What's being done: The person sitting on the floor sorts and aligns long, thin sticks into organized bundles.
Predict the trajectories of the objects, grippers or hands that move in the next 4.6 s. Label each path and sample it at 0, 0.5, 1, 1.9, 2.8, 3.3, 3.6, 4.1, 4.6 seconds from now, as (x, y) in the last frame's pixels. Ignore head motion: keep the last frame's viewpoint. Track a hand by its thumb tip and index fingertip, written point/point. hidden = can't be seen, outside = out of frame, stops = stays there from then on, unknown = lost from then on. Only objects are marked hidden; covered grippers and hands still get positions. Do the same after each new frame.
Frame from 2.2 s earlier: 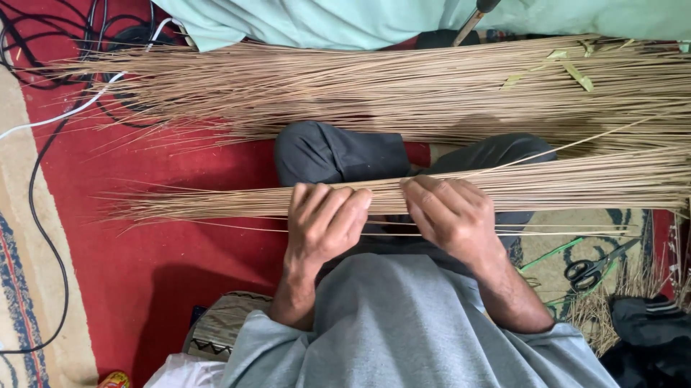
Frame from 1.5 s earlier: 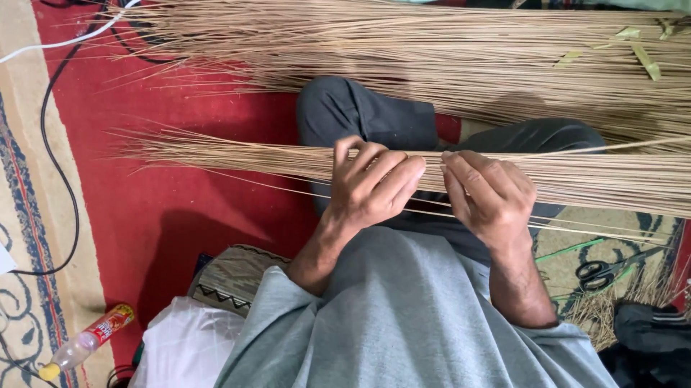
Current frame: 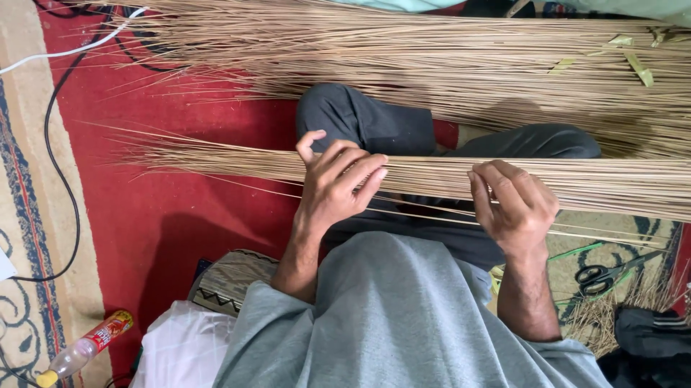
single long thin stick: (423, 160) (410, 157) (410, 159) (400, 166) (398, 166) (412, 161) (427, 164) (432, 164) (448, 164)
left hand: (384, 166)/(386, 160) (381, 157)/(383, 161) (394, 164)/(392, 163) (395, 173)/(394, 169) (378, 173)/(376, 170) (386, 174)/(382, 167) (357, 172)/(352, 170) (348, 166)/(348, 162) (349, 164)/(353, 159)
right hand: (477, 166)/(478, 167) (482, 163)/(487, 164) (460, 165)/(460, 164) (453, 174)/(453, 174) (474, 164)/(467, 166) (454, 171)/(447, 170) (473, 178)/(466, 172) (497, 177)/(494, 167) (503, 173)/(497, 169)

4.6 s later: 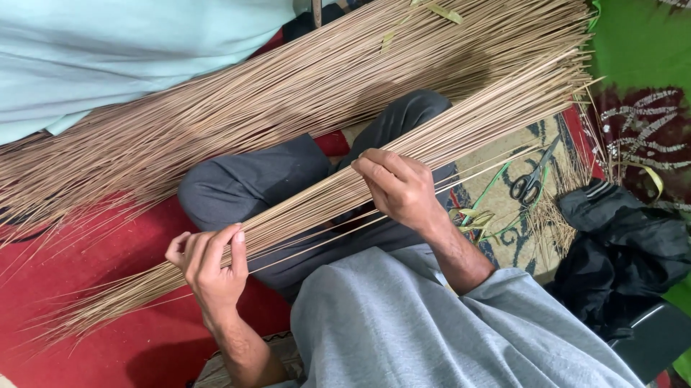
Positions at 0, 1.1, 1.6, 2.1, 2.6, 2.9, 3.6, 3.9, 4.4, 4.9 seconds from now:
single long thin stick: hidden hidden hidden hidden hidden hidden hidden hidden (266, 94) (256, 107)
left hand: (241, 231)/(242, 225) (255, 237)/(257, 233) (236, 249)/(235, 246) (243, 248)/(241, 240) (228, 176)/(226, 173) (233, 142)/(234, 140) (220, 124)/(209, 105) (215, 125)/(214, 112) (225, 122)/(224, 112) (220, 131)/(218, 124)
right hand: (361, 169)/(355, 168) (358, 183)/(347, 187) (365, 176)/(359, 181) (361, 183)/(352, 186) (300, 109)/(295, 104) (296, 89)/(288, 83) (333, 60)/(338, 57) (347, 51)/(356, 47) (300, 92)/(296, 87) (288, 95)/(276, 86)

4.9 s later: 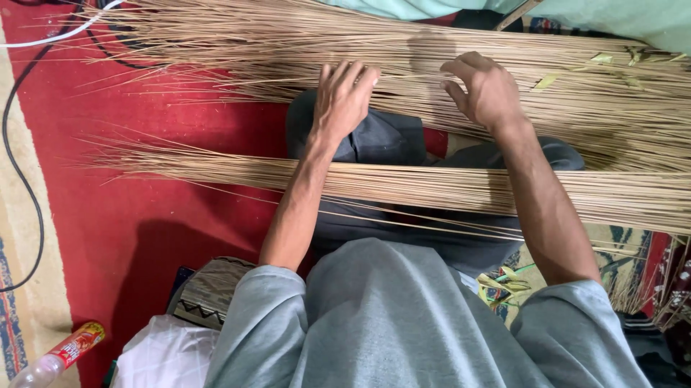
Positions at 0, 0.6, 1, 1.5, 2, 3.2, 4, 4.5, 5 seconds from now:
single long thin stick: (416, 74) (419, 149) (415, 180) (414, 194) (418, 176) (411, 172) (396, 172) (404, 171) (405, 172)
left hand: (369, 76)/(373, 69) (351, 151)/(350, 142) (333, 190)/(339, 186) (397, 204)/(406, 190) (364, 195)/(370, 180) (363, 176)/(368, 177) (400, 184)/(406, 177) (389, 179)/(393, 174) (379, 180)/(380, 176)
right hand: (451, 80)/(446, 66) (518, 138)/(518, 139) (457, 176)/(465, 172) (430, 195)/(419, 198) (454, 188)/(450, 190) (470, 189)/(468, 192) (457, 190)/(454, 192) (464, 187)/(462, 189) (471, 189)/(470, 190)

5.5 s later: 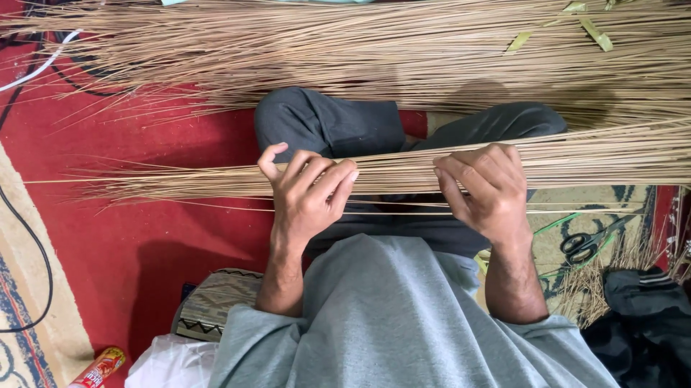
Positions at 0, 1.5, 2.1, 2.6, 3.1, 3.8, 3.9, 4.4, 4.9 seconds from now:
left hand: (356, 170)/(357, 167) (357, 173)/(357, 170) (363, 169)/(363, 168) (345, 166)/(344, 163) (343, 164)/(345, 162) (352, 169)/(353, 166) (363, 170)/(365, 167) (344, 168)/(345, 167) (298, 164)/(297, 164)
right hand: (442, 164)/(439, 166) (425, 170)/(423, 169) (431, 166)/(428, 167) (444, 158)/(440, 160) (448, 155)/(442, 158) (432, 157)/(429, 158) (419, 162)/(416, 164) (437, 152)/(430, 154) (435, 152)/(434, 151)

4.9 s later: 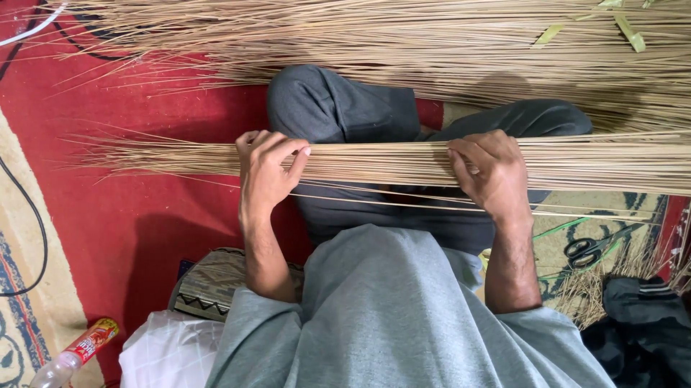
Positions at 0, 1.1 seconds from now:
slim bundle of long thin sticks: (418, 165) (405, 193)
left hand: (310, 149)/(309, 149) (368, 192)/(371, 184)
right hand: (451, 147)/(450, 146) (431, 192)/(433, 191)

